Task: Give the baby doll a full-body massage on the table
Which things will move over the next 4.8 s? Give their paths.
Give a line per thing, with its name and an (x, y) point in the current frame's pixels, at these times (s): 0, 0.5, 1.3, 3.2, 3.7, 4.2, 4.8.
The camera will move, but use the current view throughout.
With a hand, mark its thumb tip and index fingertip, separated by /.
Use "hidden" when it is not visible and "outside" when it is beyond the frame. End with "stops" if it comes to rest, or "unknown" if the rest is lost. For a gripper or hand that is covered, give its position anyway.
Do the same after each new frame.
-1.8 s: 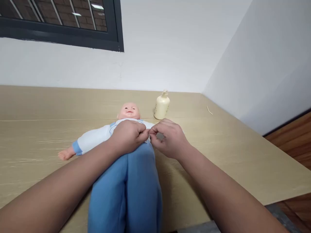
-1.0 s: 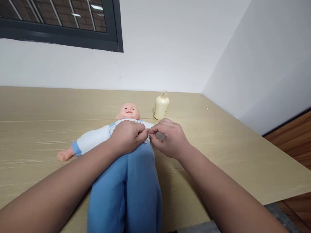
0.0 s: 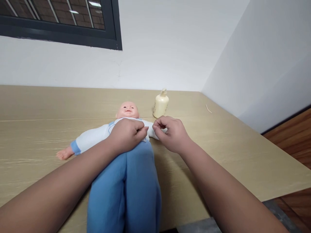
baby doll in blue and white outfit: (126, 157) (127, 157) (124, 157) (124, 155) (129, 150) (128, 155) (126, 156)
left hand: (146, 128)/(135, 137) (144, 126)/(133, 134) (147, 144)/(136, 137) (113, 104)/(110, 108) (116, 105)/(118, 105) (121, 106)/(122, 105) (120, 110)/(122, 108)
right hand: (156, 128)/(157, 132) (161, 144)/(156, 149) (162, 146)/(151, 143) (184, 169)/(192, 174) unknown

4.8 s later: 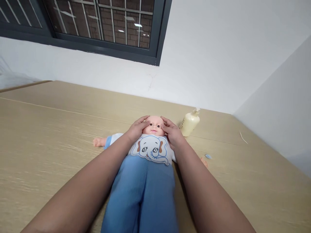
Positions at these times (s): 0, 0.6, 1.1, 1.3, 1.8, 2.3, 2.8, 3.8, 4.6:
left hand: (152, 122)/(152, 119) (152, 122)/(151, 119) (156, 124)/(151, 117) (153, 122)/(151, 118) (155, 123)/(153, 119) (154, 123)/(151, 117) (151, 124)/(151, 118) (154, 124)/(151, 117) (154, 132)/(150, 115)
right hand: (160, 124)/(161, 118) (159, 123)/(160, 118) (156, 123)/(159, 118) (157, 124)/(159, 118) (154, 123)/(157, 119) (154, 124)/(158, 119) (157, 126)/(158, 119) (154, 124)/(157, 119) (151, 133)/(160, 115)

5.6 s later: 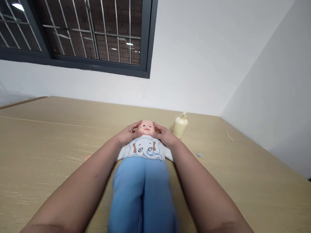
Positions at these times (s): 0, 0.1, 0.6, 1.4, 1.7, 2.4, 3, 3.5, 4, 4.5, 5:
left hand: (144, 133)/(142, 122) (144, 130)/(142, 122) (145, 134)/(142, 122) (143, 129)/(142, 122) (148, 137)/(144, 122) (147, 135)/(144, 123) (147, 133)/(144, 122) (135, 129)/(138, 116) (150, 135)/(145, 121) (147, 132)/(142, 120) (144, 131)/(142, 121)

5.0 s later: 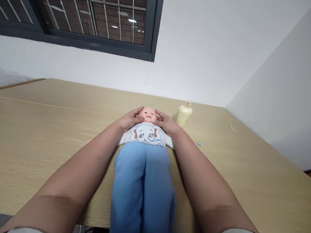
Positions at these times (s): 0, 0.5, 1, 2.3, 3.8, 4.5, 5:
baby doll in blue and white outfit: (145, 153) (144, 153) (143, 160) stops
left hand: (146, 118)/(144, 108) (145, 110)/(146, 112) (139, 99)/(136, 100) (123, 73)/(161, 79) (125, 76)/(157, 88) (119, 70)/(146, 82) (110, 68)/(136, 78)
right hand: (152, 121)/(152, 110) (153, 115)/(153, 113) (161, 109)/(160, 105) (134, 130)/(131, 102) (133, 121)/(133, 97) (121, 138)/(125, 90) (119, 138)/(124, 94)

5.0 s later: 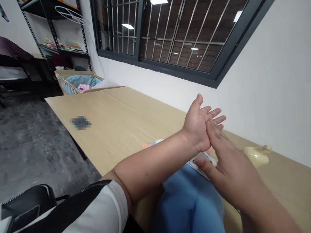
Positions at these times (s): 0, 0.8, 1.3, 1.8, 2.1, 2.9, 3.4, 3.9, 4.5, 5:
baby doll in blue and white outfit: (192, 181) (192, 181) (192, 181) (192, 181) (200, 182) (196, 189) (192, 184) (192, 184) (192, 190) (189, 185)
left hand: (200, 97)/(209, 106) (203, 99)/(217, 107) (204, 101)/(214, 107) (212, 116)/(210, 116) (211, 162)/(204, 144) (210, 188)/(223, 180) (198, 180)/(190, 147) unknown
right hand: (191, 158)/(207, 122) (186, 163)/(211, 120) (185, 155)/(207, 119) (186, 168)/(198, 136) (183, 184)/(195, 147) (201, 187)/(212, 165) (202, 184)/(215, 163) (185, 199)/(186, 160) (209, 192)/(209, 160) (210, 196)/(211, 163)

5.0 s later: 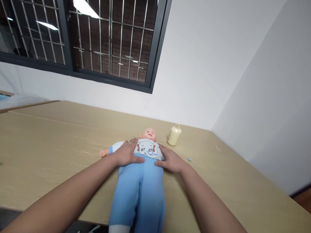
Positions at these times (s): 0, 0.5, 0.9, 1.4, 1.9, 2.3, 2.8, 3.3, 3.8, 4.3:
left hand: (145, 161)/(141, 140) (144, 164)/(140, 139) (145, 165)/(147, 141) (144, 166)/(143, 139) (143, 164)/(142, 139) (141, 152)/(137, 141) (116, 151)/(113, 147) (114, 151)/(109, 148) (111, 145)/(110, 146) (109, 149)/(110, 147)
right hand: (154, 164)/(154, 144) (137, 174)/(140, 146) (151, 162)/(156, 145) (151, 166)/(158, 141) (149, 166)/(152, 143) (162, 164)/(164, 151) (176, 164)/(180, 163) (180, 162)/(184, 164) (181, 160)/(184, 162) (183, 160)/(182, 159)

